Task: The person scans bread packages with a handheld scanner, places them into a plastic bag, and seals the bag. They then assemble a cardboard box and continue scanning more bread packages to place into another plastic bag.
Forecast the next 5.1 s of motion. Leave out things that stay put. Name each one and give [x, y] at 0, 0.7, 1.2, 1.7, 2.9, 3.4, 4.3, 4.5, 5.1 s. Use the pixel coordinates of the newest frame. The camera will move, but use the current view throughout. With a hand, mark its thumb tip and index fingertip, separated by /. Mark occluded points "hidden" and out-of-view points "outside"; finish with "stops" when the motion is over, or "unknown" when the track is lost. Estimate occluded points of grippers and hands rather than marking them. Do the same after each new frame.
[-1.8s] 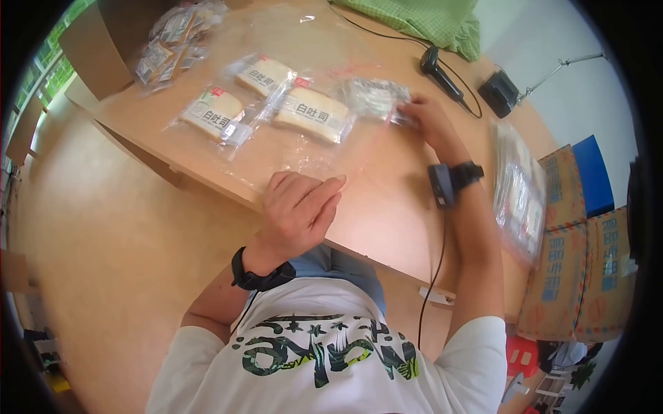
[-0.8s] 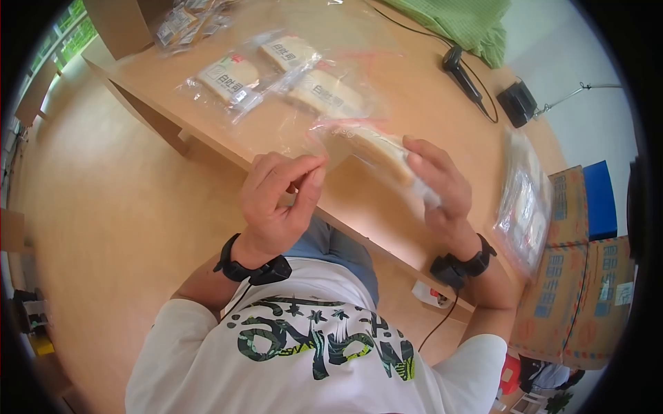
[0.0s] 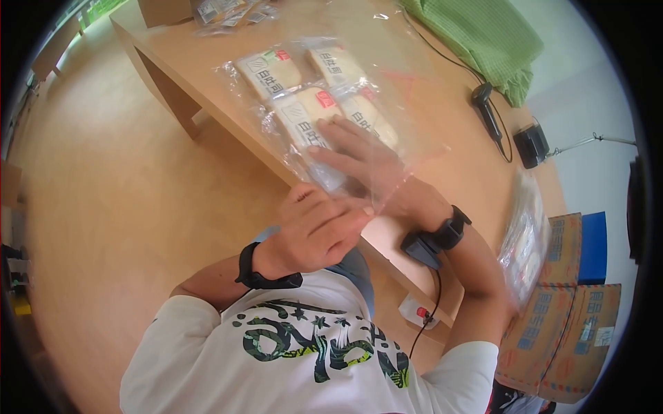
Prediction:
clear zip bag with red seal: [326, 114] [328, 142] [335, 139] [341, 138] [526, 154] [418, 257] [445, 234] [438, 214] [431, 217]
wrapped white toast slice: [309, 126] [315, 136] [319, 142] [314, 139] hidden [412, 207] [443, 183] [429, 167] [427, 245]
wrapped white toast slice: [269, 72] [269, 72] [269, 72] [269, 72] [354, 95] [365, 150] hidden hidden [381, 160]
wrapped white toast slice: [337, 64] [337, 64] [337, 64] [337, 64] hidden [458, 197] [471, 173] [468, 165] [449, 154]
wrapped white toast slice: [368, 119] [364, 116] [361, 113] [376, 129] [476, 176] [434, 244] [448, 216] [448, 203] [453, 209]
left hand: [354, 216]/[366, 210] [340, 154]/[329, 103] [338, 171]/[327, 116] [304, 218]/[321, 189] [495, 42]/[485, 19] [352, 339]/[374, 317] [449, 156]/[452, 132] [448, 116]/[441, 116] [432, 125]/[429, 127]
right hand: [339, 183]/[323, 146] [344, 153]/[349, 108] [360, 150]/[361, 114] [444, 169]/[447, 145] [547, 199]/[542, 179] [473, 282]/[476, 274] [457, 251]/[472, 221] [445, 222]/[477, 191] [442, 282]/[453, 246]

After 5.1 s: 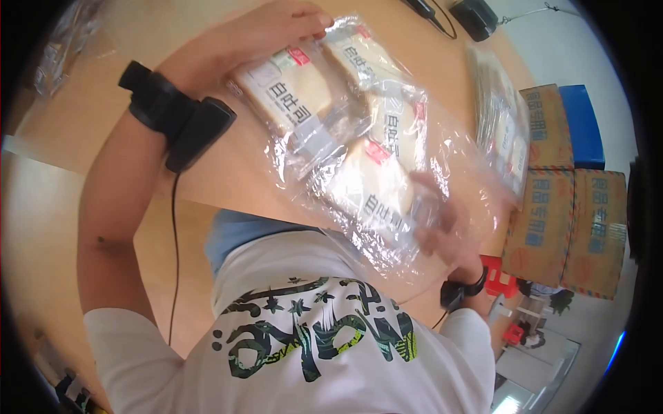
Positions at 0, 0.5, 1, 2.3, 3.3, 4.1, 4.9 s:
clear zip bag with red seal: [368, 150] [363, 156] [374, 152] [396, 144] [388, 191] [450, 248] [442, 214]
wrapped white toast slice: [375, 191] [364, 210] [394, 209] [395, 184] [337, 210] [356, 243] [357, 208]
wrapped white toast slice: [288, 93] [278, 90] [286, 92] [300, 95] [318, 94] [343, 122] [369, 97]
wrapped white toast slice: [363, 57] [368, 64] [370, 66] [387, 61] [425, 110] [478, 177] [479, 168]
wrapped white toast slice: [398, 124] [390, 129] [420, 136] [433, 133] [416, 191] [428, 228] [428, 210]
left hand: [322, 27]/[324, 30] [333, 31]/[331, 37] [327, 39]/[329, 39] [324, 82]/[344, 45] [333, 279]/[348, 281] [328, 301]/[338, 311] [303, 255]/[323, 244]
right hand: [412, 230]/[414, 174] [416, 177]/[430, 139] [454, 178]/[459, 152] [440, 213]/[440, 189] [427, 246]/[452, 215] [458, 263]/[470, 252] [453, 248]/[469, 237]

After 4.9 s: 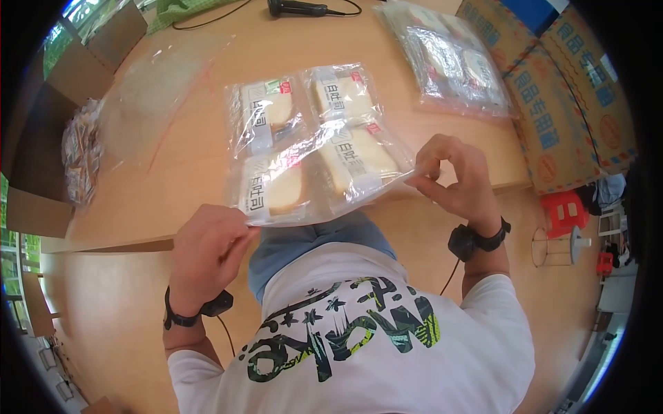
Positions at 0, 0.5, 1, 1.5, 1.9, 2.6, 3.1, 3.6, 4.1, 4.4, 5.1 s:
clear zip bag with red seal: [313, 150] [306, 77] [398, 61] [449, 60] [446, 48] stops
wrapped white toast slice: [273, 186] [280, 90] [394, 63] [445, 60] hidden hidden hidden hidden hidden hidden hidden
wrapped white toast slice: [265, 110] [292, 59] [389, 23] [435, 15] hidden hidden hidden hidden hidden hidden hidden
wrapped white toast slice: [341, 95] [360, 55] [435, 33] [472, 27] hidden hidden hidden hidden hidden hidden hidden
wrapped white toast slice: [357, 160] [363, 80] [448, 69] [489, 70] hidden hidden hidden hidden hidden hidden hidden
wrapped toast slice with barcode label: hidden hidden hidden hidden hidden hidden hidden [70, 85] [260, 31] [249, 41] [249, 41]
left hand: [248, 235]/[250, 219] [221, 92]/[231, 77] unknown
right hand: [411, 183]/[416, 161] [406, 77]/[386, 71] unknown

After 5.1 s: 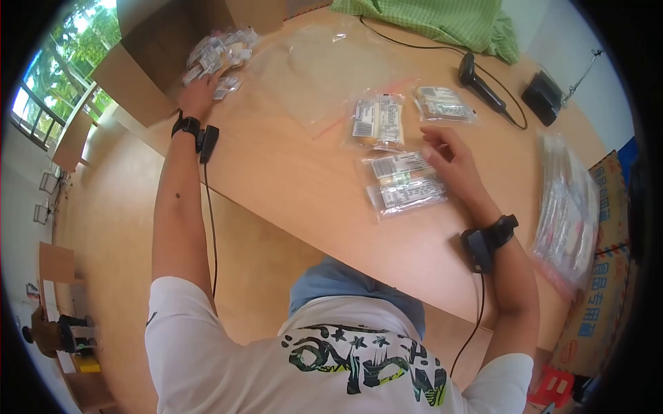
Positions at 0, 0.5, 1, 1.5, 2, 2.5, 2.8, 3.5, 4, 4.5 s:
wrapped toast slice with barcode label: [406, 182] [406, 182] [401, 151] [395, 162] stops
wrapped toast slice with barcode label: [210, 67] [372, 102] [375, 104] [388, 103] [400, 62] [435, 88] [437, 89] [442, 93] [432, 63] [480, 97]
black handheld barcode scanner: [478, 82] [478, 82] [472, 76] [503, 62] [495, 114] [468, 144] [467, 145] [468, 143] [505, 137] [507, 139]
left hand: [214, 82]/[210, 79] [351, 95]/[358, 80] [411, 185]/[426, 149] [388, 123]/[371, 79] [380, 64]/[374, 53] [413, 84]/[407, 64] [417, 86]/[412, 69] [422, 87]/[417, 70] [405, 65]/[406, 64] [451, 110]/[439, 88]
right hand: [420, 160]/[423, 131] [441, 132]/[450, 101] [482, 96]/[488, 76] [503, 89]/[506, 73] [486, 141]/[499, 117] [463, 168]/[480, 138] [460, 170]/[479, 143] [462, 168]/[478, 143] [484, 152]/[507, 133] [485, 154]/[510, 135]

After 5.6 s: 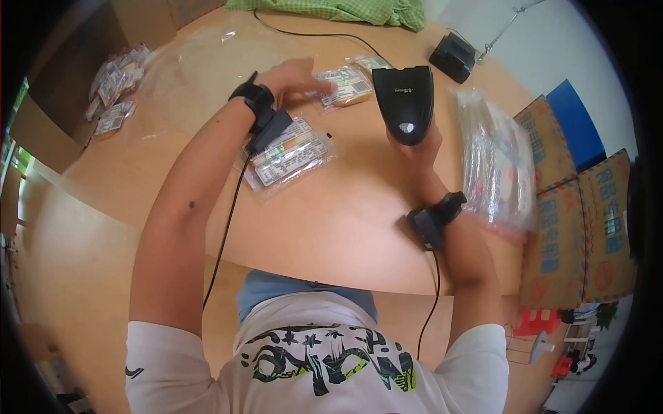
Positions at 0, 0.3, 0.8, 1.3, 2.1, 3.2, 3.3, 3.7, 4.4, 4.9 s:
wrapped toast slice with barcode label: [267, 108] [267, 108] [267, 108] [267, 108] [257, 106] [308, 106] [308, 108] [300, 41] [327, 48] [332, 50]
wrapped toast slice with barcode label: [345, 86] [331, 73] [337, 65] [337, 64] [338, 88] stops
black handheld barcode scanner: [404, 102] [397, 103] [374, 107] [379, 104] [379, 107] [381, 108] [381, 108] [376, 102] [385, 99] [385, 99]
left hand: [323, 77]/[306, 65] [318, 85]/[305, 69] [311, 73]/[309, 58] [311, 70]/[311, 55] [257, 104]/[228, 107] [295, 99]/[286, 83] [293, 98]/[286, 92] [279, 48]/[281, 34] [310, 55]/[313, 31] [312, 57]/[312, 31]
right hand: [386, 122]/[409, 99] [381, 126]/[401, 102] [370, 133]/[385, 105] [371, 131]/[387, 106] [371, 131]/[388, 107] [372, 131]/[387, 110] [372, 130]/[388, 109] [374, 130]/[385, 101] [375, 122]/[389, 105] [376, 122]/[390, 102]

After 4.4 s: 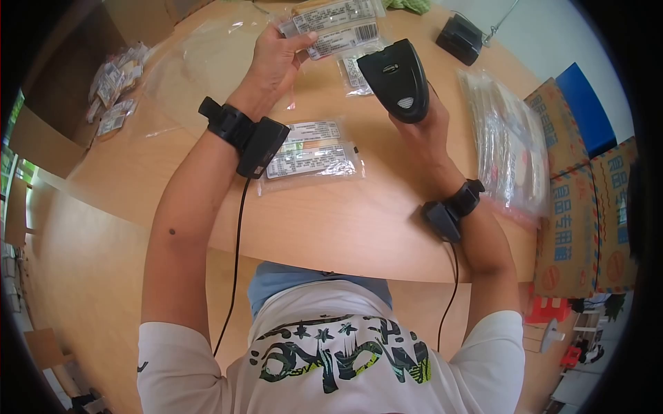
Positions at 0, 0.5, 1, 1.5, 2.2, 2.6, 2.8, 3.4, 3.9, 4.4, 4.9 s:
wrapped toast slice with barcode label: [309, 150] [309, 150] [305, 153] [314, 124] [319, 26] [324, 28] [328, 31] [332, 37] [340, 57] [351, 58] [355, 67]
wrapped toast slice with barcode label: [334, 27] [339, 29] [341, 77] [341, 77] [341, 77] [341, 77] [341, 77] [341, 77] [341, 77] hidden hidden
black handheld barcode scanner: [396, 81] [396, 81] [399, 80] [406, 79] [387, 87] [387, 86] [387, 86] [391, 84] [427, 35] [407, 32] [405, 37]
left hand: [315, 38]/[316, 14] [317, 40]/[315, 13] [312, 129]/[316, 99] [332, 108]/[329, 94] [313, 54]/[319, 39] [313, 59]/[315, 45] [315, 62]/[318, 45] [319, 63]/[327, 52] [321, 67]/[298, 46] [335, 83]/[326, 66] [323, 62]/[305, 52]
right hand: [387, 105]/[401, 86] [388, 105]/[402, 83] [389, 103]/[403, 85] [392, 101]/[407, 79] [382, 111]/[397, 84] [383, 110]/[399, 81] [384, 110]/[399, 81] [385, 105]/[404, 76] [417, 58]/[436, 32] [403, 49]/[417, 36] [407, 24]/[415, 27]

